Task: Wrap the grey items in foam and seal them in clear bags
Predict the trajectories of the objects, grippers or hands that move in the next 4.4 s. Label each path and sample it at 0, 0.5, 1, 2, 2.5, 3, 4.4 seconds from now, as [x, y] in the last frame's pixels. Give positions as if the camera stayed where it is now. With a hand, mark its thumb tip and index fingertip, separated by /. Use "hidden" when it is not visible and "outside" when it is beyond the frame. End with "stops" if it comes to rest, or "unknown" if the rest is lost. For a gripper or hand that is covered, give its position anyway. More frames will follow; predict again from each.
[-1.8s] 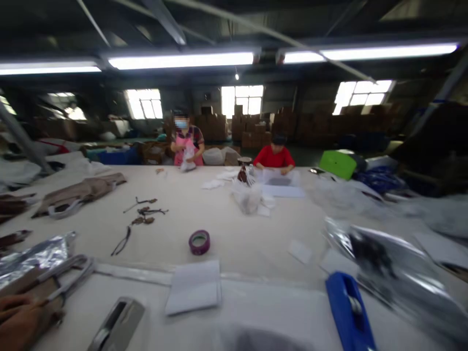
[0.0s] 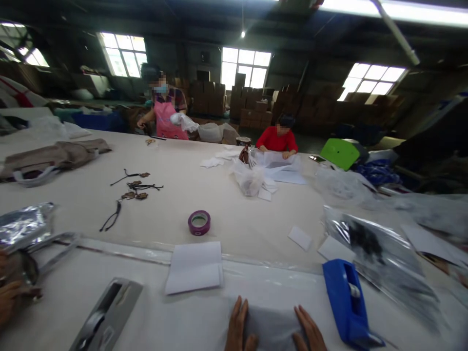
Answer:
grey item wrapped in white foam: [269, 329] [271, 330] [271, 330] [271, 330] [271, 330] [280, 323] [260, 288]
brown cardboard sheet with white face: [194, 267] [194, 267] [194, 267] [195, 261] [235, 247] [275, 275] [253, 274]
left hand: [251, 331]/[245, 301] [240, 327]/[241, 304] [206, 283]/[209, 272] [201, 269]/[195, 277] [217, 235]/[212, 242] [281, 333]/[275, 308] [207, 295]/[211, 275]

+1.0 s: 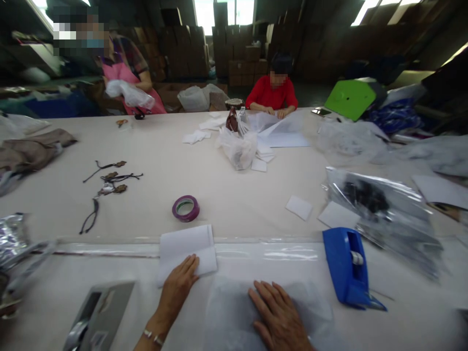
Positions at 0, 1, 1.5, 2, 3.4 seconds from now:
grey item wrapped in white foam: [260, 316] [260, 316] [260, 316] [271, 312] [245, 287]
brown cardboard sheet with white face: [186, 253] [180, 254] [218, 239] [270, 251] [240, 266]
left hand: [195, 272]/[199, 260] [182, 268]/[177, 275] [188, 236]/[187, 242] [273, 318]/[267, 292] [198, 284]/[200, 264]
right hand: [259, 315]/[249, 292] [250, 302]/[242, 272] [246, 246]/[242, 228] [276, 233]/[275, 236] [260, 291]/[247, 266]

